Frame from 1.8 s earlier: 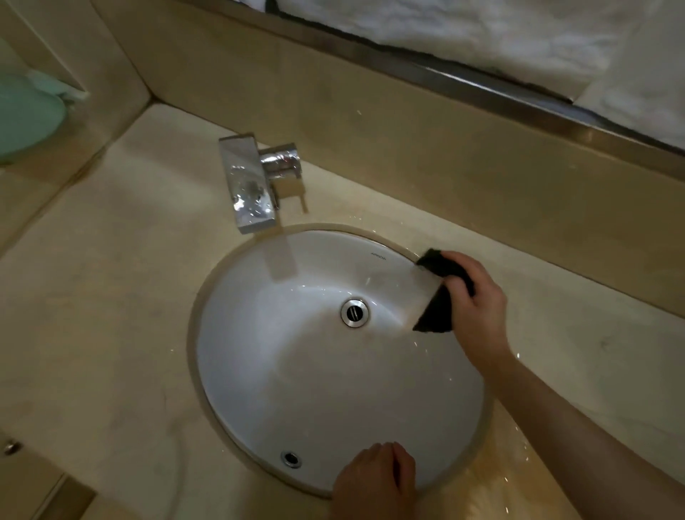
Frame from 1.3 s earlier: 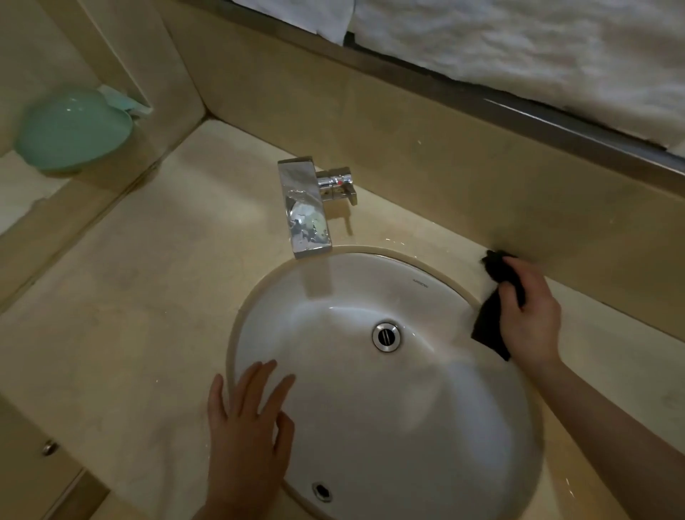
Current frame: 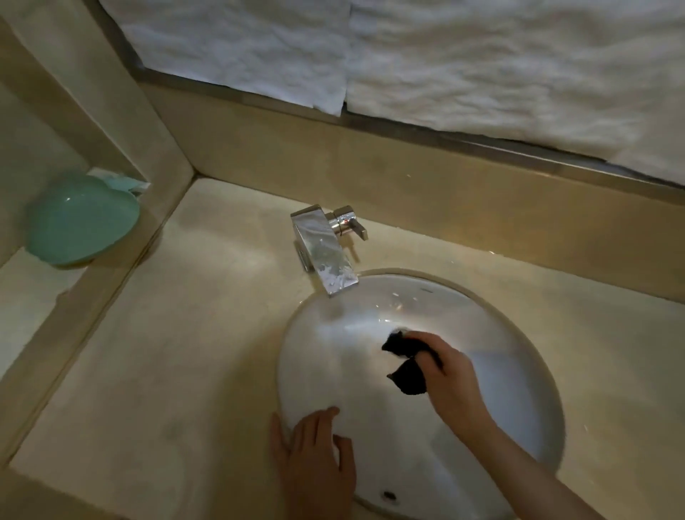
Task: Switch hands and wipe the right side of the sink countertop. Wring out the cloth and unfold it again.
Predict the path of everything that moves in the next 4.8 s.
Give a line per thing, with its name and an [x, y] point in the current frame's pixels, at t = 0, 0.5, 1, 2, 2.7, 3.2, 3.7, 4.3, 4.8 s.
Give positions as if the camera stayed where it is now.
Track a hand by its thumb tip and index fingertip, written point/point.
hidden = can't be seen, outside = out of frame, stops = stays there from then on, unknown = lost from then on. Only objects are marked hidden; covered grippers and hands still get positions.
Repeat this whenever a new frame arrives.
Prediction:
black cleaning cloth: [410, 361] [468, 453] [513, 444] [437, 448] [424, 388] [417, 359] [434, 349] [456, 335] [445, 329]
left hand: [335, 434]/[337, 410] [498, 501]/[492, 480] [544, 458]/[525, 429] [520, 474]/[506, 468] [444, 436]/[436, 427] [405, 306]/[431, 356] [398, 319]/[400, 357] [429, 322]/[447, 348] [411, 337]/[405, 345]
right hand: [426, 355]/[400, 344] [485, 448]/[499, 408] [534, 458]/[545, 429] [482, 418]/[445, 393] [438, 371]/[435, 361] [459, 387]/[438, 346] [427, 366]/[437, 373] [446, 317]/[450, 328] [435, 315]/[422, 348]

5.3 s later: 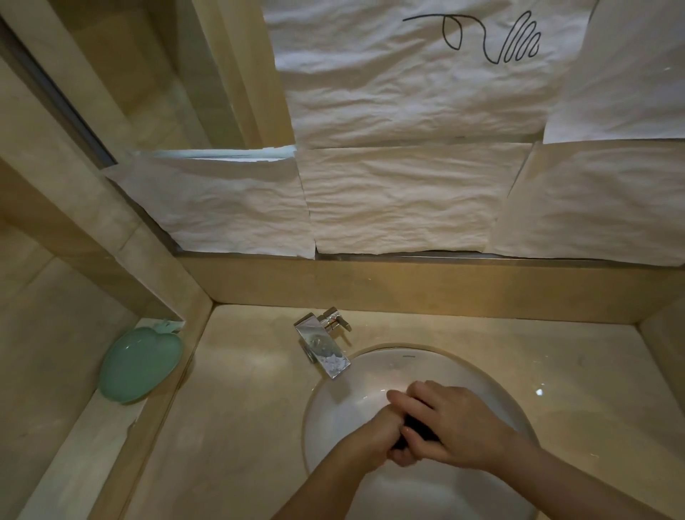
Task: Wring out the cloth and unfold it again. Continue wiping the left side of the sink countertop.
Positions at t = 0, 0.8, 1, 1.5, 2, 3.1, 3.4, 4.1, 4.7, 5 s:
black cleaning cloth: [415, 430] [418, 406] [418, 400] [380, 456] [337, 469] [250, 464] [231, 444] [227, 398] [225, 336] [261, 334]
left hand: [417, 399]/[425, 428] [395, 377]/[402, 412] [403, 368]/[405, 396] [359, 438]/[359, 434] [319, 423]/[320, 447] [233, 435]/[250, 402] [216, 449]/[234, 425] [243, 421]/[247, 396] [244, 339]/[232, 319] [276, 341]/[278, 318]
right hand: [403, 426]/[395, 395] [411, 375]/[420, 405] [427, 386]/[427, 403] [392, 448]/[398, 450] [350, 435]/[351, 448] [252, 422]/[247, 396] [235, 439]/[239, 409] [287, 419]/[314, 393] [286, 406]/[310, 402] [285, 406]/[312, 402]

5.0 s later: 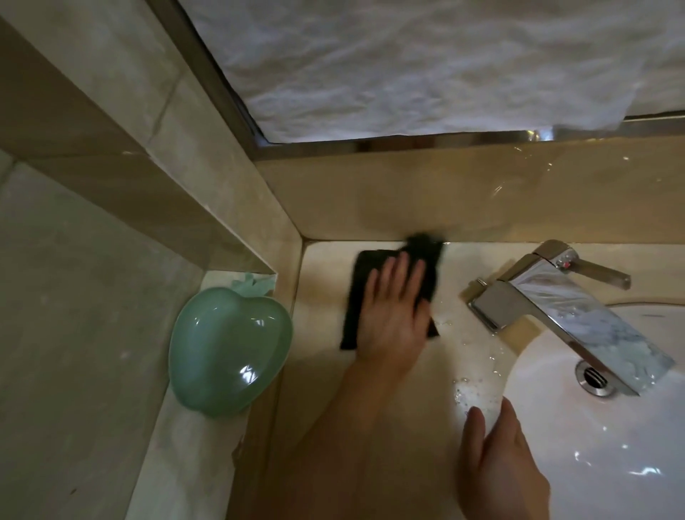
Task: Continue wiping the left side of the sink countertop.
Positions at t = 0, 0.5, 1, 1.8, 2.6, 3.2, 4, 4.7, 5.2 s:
black cleaning cloth: [392, 287] [336, 287] [413, 324] [414, 377] [466, 390] [508, 356] [499, 415] [495, 504] outside
left hand: [422, 299]/[415, 261] [363, 291]/[340, 261] [441, 345]/[440, 306] [440, 400]/[436, 356] [412, 408]/[405, 371] [404, 407]/[400, 371] [409, 407]/[399, 373] [423, 431]/[442, 415] outside
right hand: [474, 411]/[493, 392] [473, 413]/[490, 393] [475, 413]/[494, 390] [515, 488]/[501, 458] [467, 410]/[481, 359] [503, 354]/[511, 344] [499, 402]/[486, 384] [493, 489]/[485, 455] outside

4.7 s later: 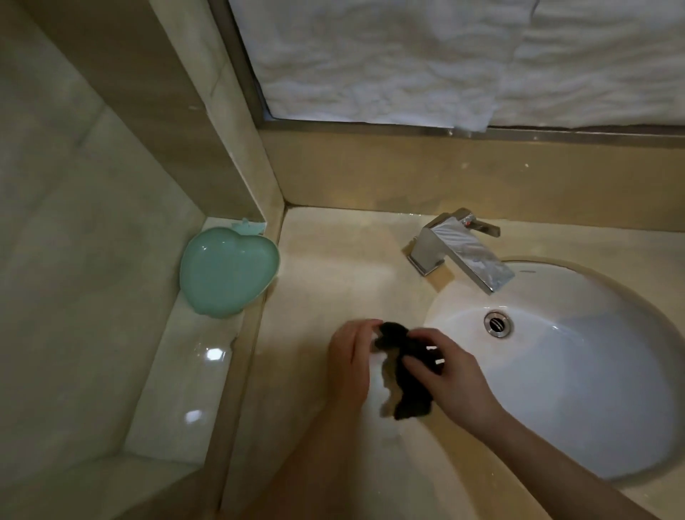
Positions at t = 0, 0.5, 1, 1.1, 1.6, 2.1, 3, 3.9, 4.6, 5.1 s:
black cleaning cloth: [410, 367] [356, 403] [300, 372] [301, 375] [296, 375] [297, 367] [271, 441] [360, 438] [465, 488] [299, 482]
left hand: [368, 328]/[382, 321] [351, 396]/[351, 379] [304, 390]/[288, 359] [306, 376]/[283, 349] [292, 380]/[276, 365] [315, 366]/[290, 340] [285, 441]/[276, 411] [390, 464]/[383, 422] [443, 471]/[452, 471] [318, 474]/[280, 439]
right hand: [409, 355]/[406, 336] [384, 410]/[376, 393] [454, 442]/[464, 415] [457, 448]/[464, 423] [459, 443]/[459, 424] [460, 445]/[457, 423] [464, 451]/[460, 421] [525, 469]/[520, 454] [583, 502]/[560, 475] [578, 510]/[562, 488]

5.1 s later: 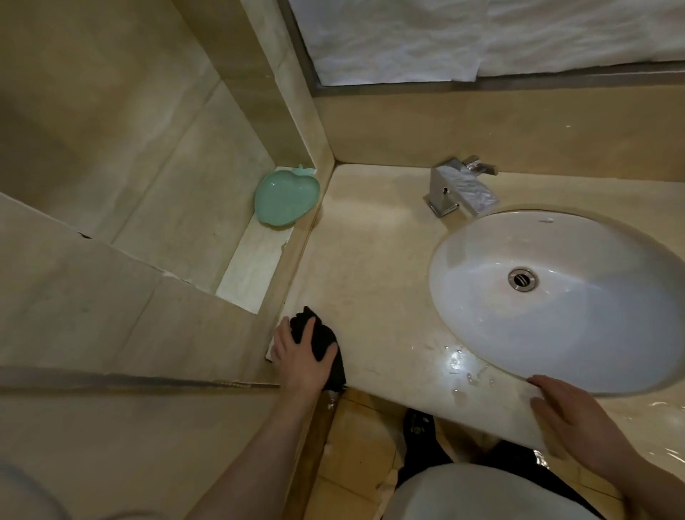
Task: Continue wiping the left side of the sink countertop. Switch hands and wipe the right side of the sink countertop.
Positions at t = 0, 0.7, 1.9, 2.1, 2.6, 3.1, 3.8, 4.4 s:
black cleaning cloth: [318, 345] [443, 361] [433, 373] [401, 362] [429, 368] [421, 346] [550, 385] outside
left hand: [331, 342]/[309, 316] [462, 377]/[458, 343] [441, 371]/[438, 338] [411, 353]/[410, 328] [386, 374]/[389, 348] [401, 396]/[395, 361] [425, 388]/[415, 351] [574, 408]/[554, 397]
right hand: [539, 403]/[530, 388] [525, 399]/[529, 384] [518, 407]/[524, 384] [465, 392]/[472, 365] [432, 382]/[429, 354] [431, 364]/[432, 344] [562, 395]/[566, 382] outside

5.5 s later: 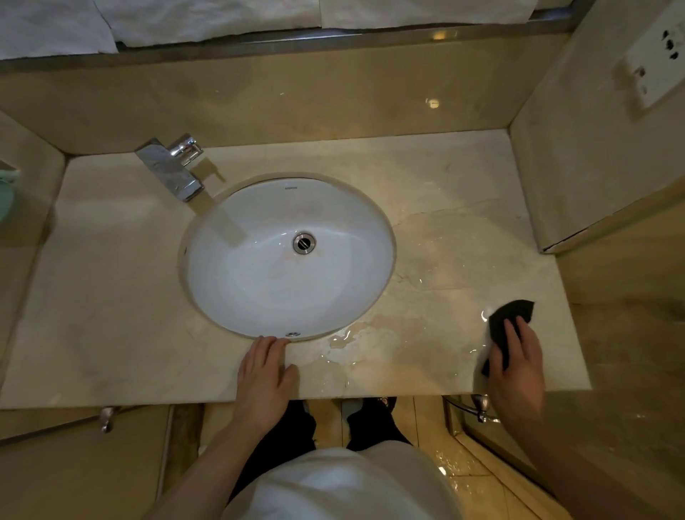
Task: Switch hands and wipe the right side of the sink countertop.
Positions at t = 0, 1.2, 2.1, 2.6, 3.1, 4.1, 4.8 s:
black cleaning cloth: [507, 332] [376, 363] [313, 367] [299, 319] [299, 315] [358, 322] [531, 306]
left hand: [290, 365]/[286, 344] [255, 388]/[242, 328] [238, 380]/[242, 327] [241, 377]/[243, 327] [244, 371]/[242, 327] [283, 361]/[269, 335] [327, 321]/[336, 307]
right hand: [497, 348]/[508, 324] [353, 383]/[380, 350] [287, 389]/[311, 360] [291, 327]/[300, 309] [294, 315]/[301, 305] [330, 320]/[330, 307] [543, 292]/[543, 284]

